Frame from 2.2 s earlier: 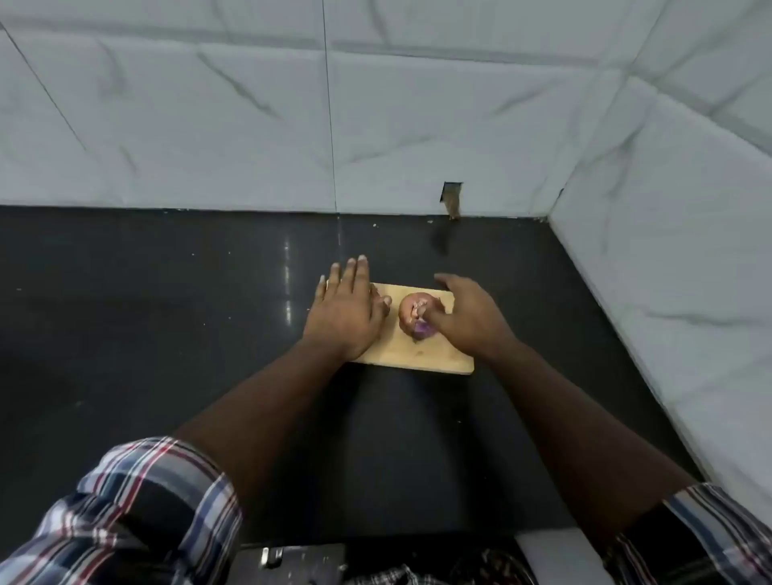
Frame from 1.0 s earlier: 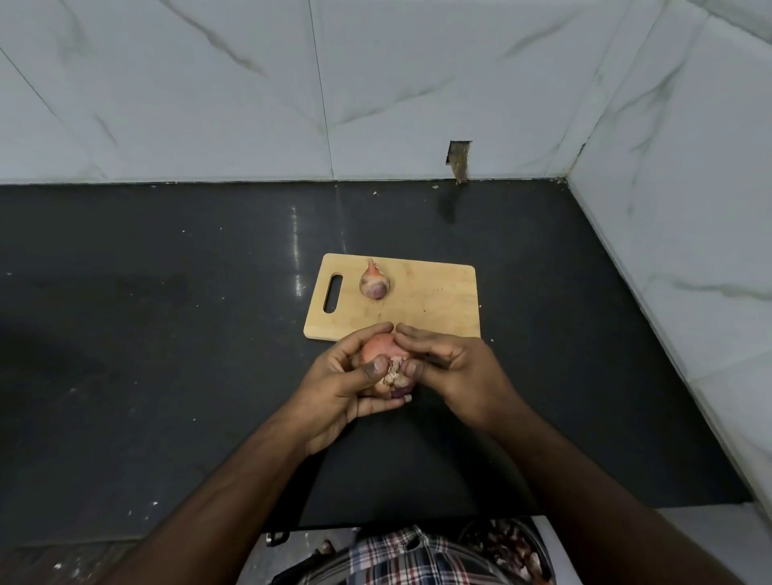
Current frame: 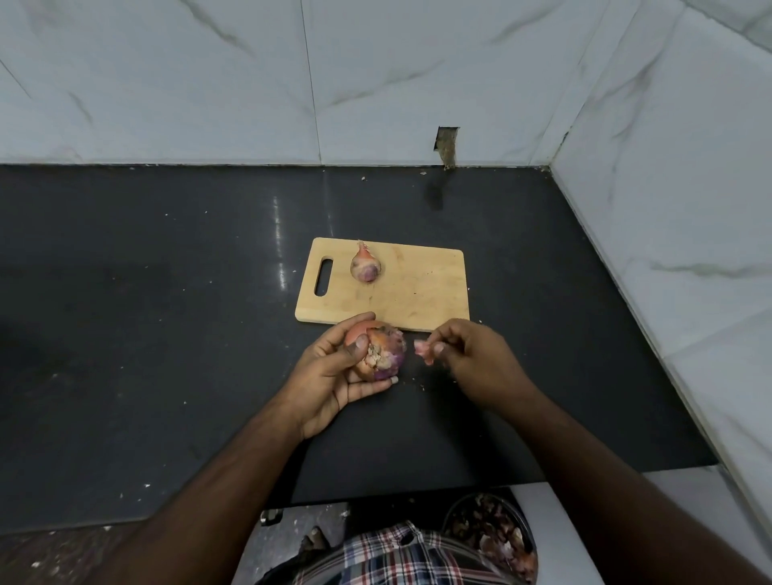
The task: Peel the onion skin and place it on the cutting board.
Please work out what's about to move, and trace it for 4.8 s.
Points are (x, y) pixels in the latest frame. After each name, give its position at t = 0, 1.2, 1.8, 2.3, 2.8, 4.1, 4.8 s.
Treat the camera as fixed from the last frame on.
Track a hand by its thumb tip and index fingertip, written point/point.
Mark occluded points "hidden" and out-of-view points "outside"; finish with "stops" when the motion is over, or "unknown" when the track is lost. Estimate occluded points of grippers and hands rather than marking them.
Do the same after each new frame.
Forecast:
large red onion: (375, 351) (384, 366) (379, 355) (433, 342) (417, 340) (349, 364) (352, 369)
papery onion skin: (423, 350) (418, 393) stops
left hand: (369, 345)/(378, 319) (388, 363)/(394, 335) (373, 349)/(381, 323) (381, 365)/(388, 345) (403, 341)/(390, 306) (334, 332)/(370, 361) (339, 335)/(372, 360)
right hand: (437, 344)/(425, 348) (378, 333)/(372, 330) (417, 356)/(414, 304) (425, 384)/(418, 309) (413, 381)/(403, 302) (337, 384)/(349, 328) (400, 335)/(385, 339)

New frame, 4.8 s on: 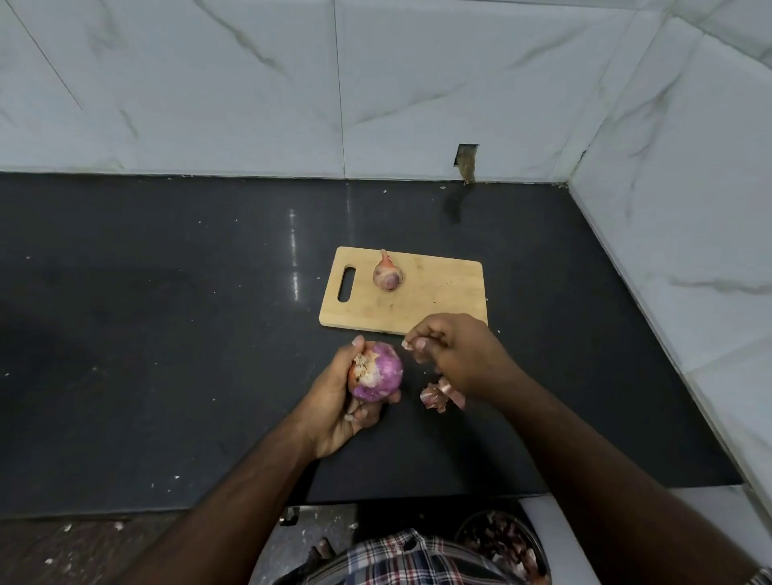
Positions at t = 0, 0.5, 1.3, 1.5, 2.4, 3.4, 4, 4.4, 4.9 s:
large red onion: (375, 372) (383, 381) (393, 385) (398, 392) (387, 368) (388, 365) (380, 360) stops
left hand: (364, 339)/(394, 365) (362, 332)/(406, 366) (374, 341)/(405, 371) (383, 344)/(408, 371) (391, 343)/(394, 354) (381, 345)/(397, 349) (357, 329)/(404, 357) (364, 326)/(406, 350) (369, 332)/(392, 336)
right hand: (422, 340)/(407, 344) (381, 355)/(372, 349) (403, 337)/(395, 343) (388, 361)/(383, 344) (376, 390)/(375, 344) (398, 351)/(390, 333) (410, 351)/(399, 326) (398, 368)/(395, 325) (405, 356)/(392, 321)

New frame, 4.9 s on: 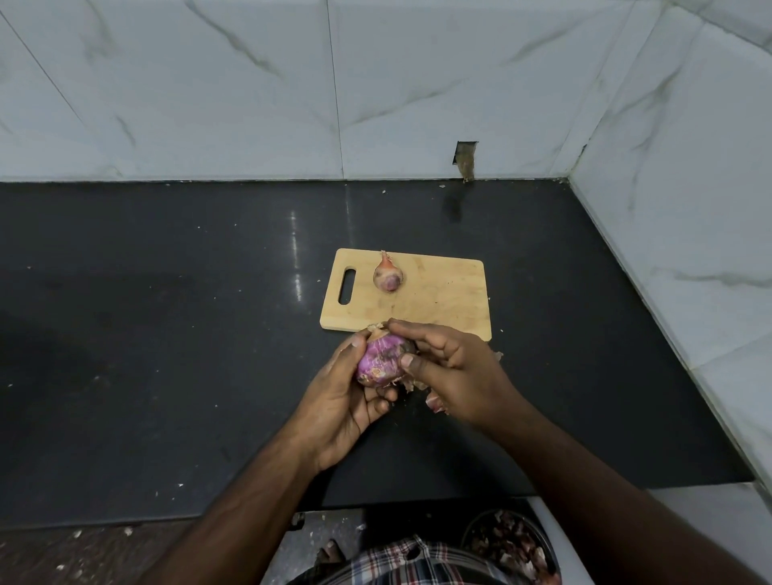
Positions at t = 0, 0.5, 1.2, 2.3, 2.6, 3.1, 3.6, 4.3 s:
large red onion: (385, 358) (393, 365) (402, 366) (400, 352) (405, 362) (400, 365) stops
left hand: (369, 335)/(393, 339) (388, 355)/(398, 327) (402, 386)/(400, 337) (401, 374)/(398, 324) (407, 393)/(406, 328) stops
right hand: (406, 359)/(393, 323) (411, 347)/(394, 325) (421, 346)/(409, 326) (406, 378)/(407, 320) (425, 342)/(414, 334) (424, 343)/(409, 336) (408, 375)/(407, 333) (428, 353)/(413, 334)

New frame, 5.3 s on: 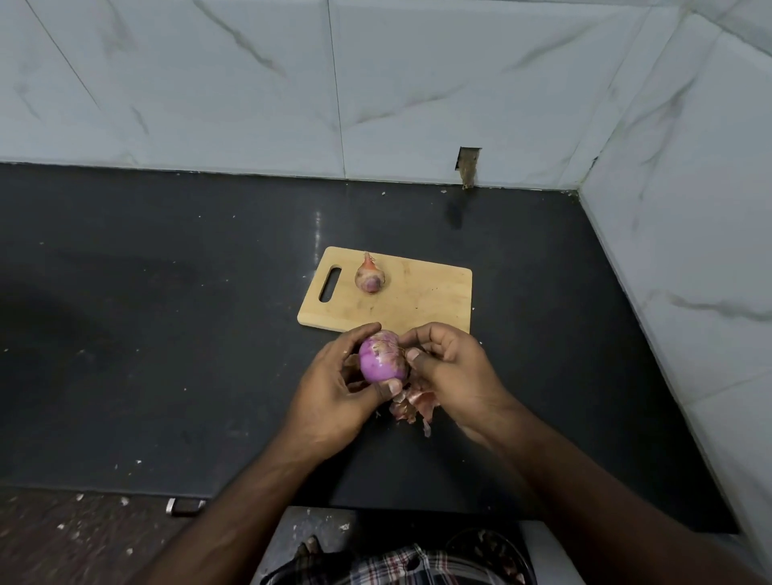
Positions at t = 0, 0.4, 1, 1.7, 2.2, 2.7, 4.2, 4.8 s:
large red onion: (384, 359) (355, 360) (351, 367) (346, 376) (352, 379) (356, 372) (344, 368) (355, 368)
left hand: (404, 385)/(382, 325) (356, 375)/(356, 335) (339, 380)/(360, 336) (335, 386)/(352, 342) (345, 397)/(362, 346) (356, 405)/(364, 343) (354, 411)/(347, 343) (343, 390)/(354, 341)
right hand: (412, 352)/(398, 344) (418, 368)/(395, 363) (382, 348)/(375, 351) (380, 359)/(371, 356) (381, 366)/(365, 345) (396, 346)/(384, 359) (380, 348)/(375, 332) (361, 381)/(368, 350)

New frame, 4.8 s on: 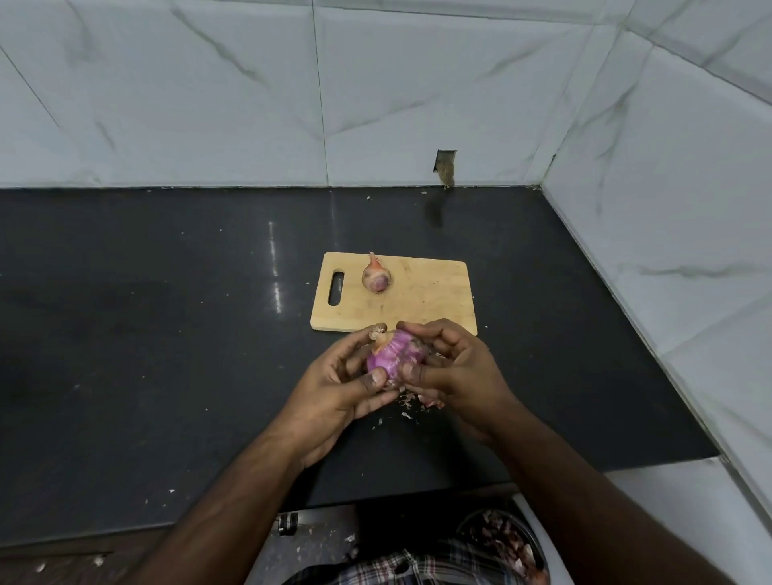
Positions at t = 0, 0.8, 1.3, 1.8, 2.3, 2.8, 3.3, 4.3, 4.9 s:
large red onion: (394, 358) (395, 370) (389, 363) (389, 364) (382, 367) (391, 375) (378, 368) (372, 373) (377, 376)
left hand: (390, 379)/(386, 334) (405, 405)/(393, 336) (400, 397)/(390, 339) (405, 398)/(390, 337) (394, 402)/(386, 336) (397, 413)/(395, 343) (383, 410)/(386, 338) (381, 403)/(379, 347) (393, 406)/(388, 350)
right hand: (404, 369)/(405, 340) (398, 361)/(388, 338) (405, 343)/(403, 343) (423, 316)/(418, 331) (397, 357)/(391, 353) (425, 340)/(419, 347) (401, 344)/(396, 330) (397, 366)/(385, 343) (402, 373)/(387, 342)

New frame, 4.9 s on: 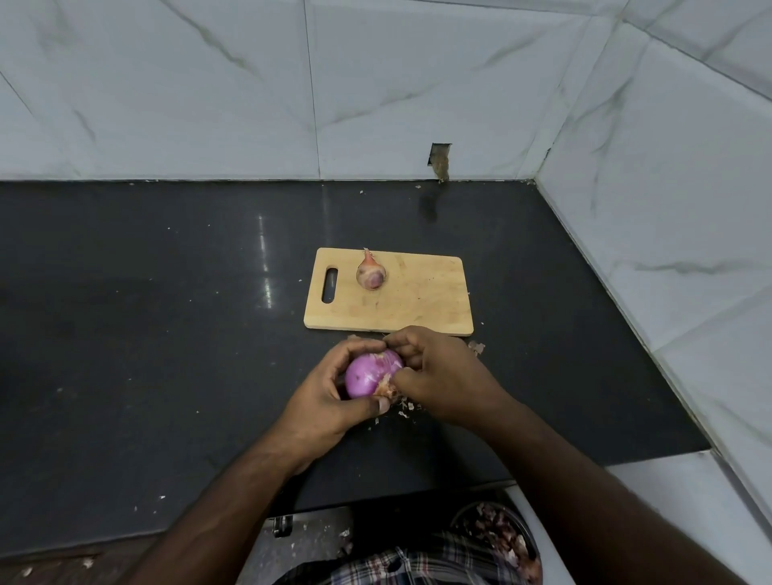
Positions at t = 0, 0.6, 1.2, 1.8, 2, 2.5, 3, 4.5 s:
large red onion: (374, 376) (369, 367) (367, 364) (367, 369) (367, 367) (369, 371) (364, 367) (365, 356)
left hand: (390, 406)/(385, 350) (387, 395)/(375, 340) (376, 389)/(372, 336) (368, 364)/(373, 336) (367, 365)/(372, 335) (367, 370)/(374, 338) (364, 362)/(370, 337) (371, 372)/(365, 330)
right hand: (399, 372)/(383, 341) (401, 359)/(394, 339) (428, 353)/(415, 349) (385, 379)/(383, 347) (384, 379)/(389, 344) (391, 371)/(393, 344) (402, 365)/(394, 357) (380, 368)/(387, 342)

